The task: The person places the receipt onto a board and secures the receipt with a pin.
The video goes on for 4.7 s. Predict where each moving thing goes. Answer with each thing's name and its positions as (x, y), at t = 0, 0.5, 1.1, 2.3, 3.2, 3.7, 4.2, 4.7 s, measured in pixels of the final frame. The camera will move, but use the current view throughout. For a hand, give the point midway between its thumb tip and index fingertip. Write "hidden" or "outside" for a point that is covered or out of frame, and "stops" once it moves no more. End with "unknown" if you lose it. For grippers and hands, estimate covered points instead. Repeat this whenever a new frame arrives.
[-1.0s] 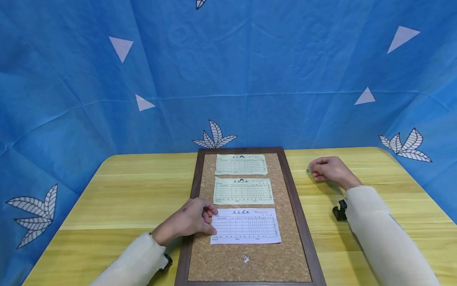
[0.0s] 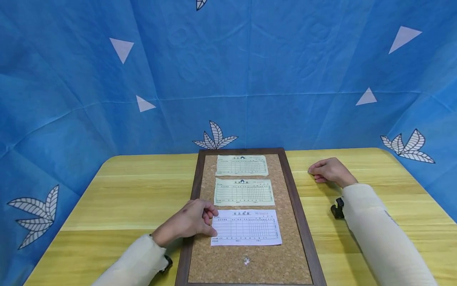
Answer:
small metal push pin: (309, 172) (308, 171) (306, 171) (296, 174) (291, 174) (289, 175) (283, 178) (279, 180)
right hand: (310, 170) (308, 169) (305, 168) (295, 173) (291, 173) (289, 176) (284, 178) (280, 179)

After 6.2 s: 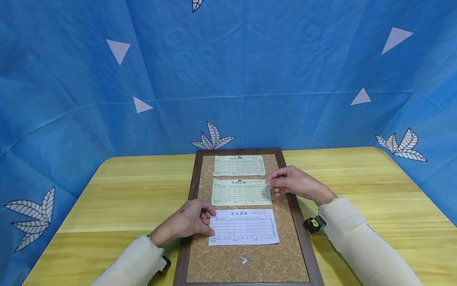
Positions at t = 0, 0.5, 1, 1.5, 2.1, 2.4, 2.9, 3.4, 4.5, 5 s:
small metal push pin: (268, 184) (261, 187) (254, 191) (249, 194) (243, 199) (242, 201) (242, 203) (242, 207) (242, 211) (241, 211)
right hand: (268, 183) (261, 187) (255, 190) (250, 193) (245, 197) (244, 200) (243, 202) (244, 204) (243, 208) (242, 209)

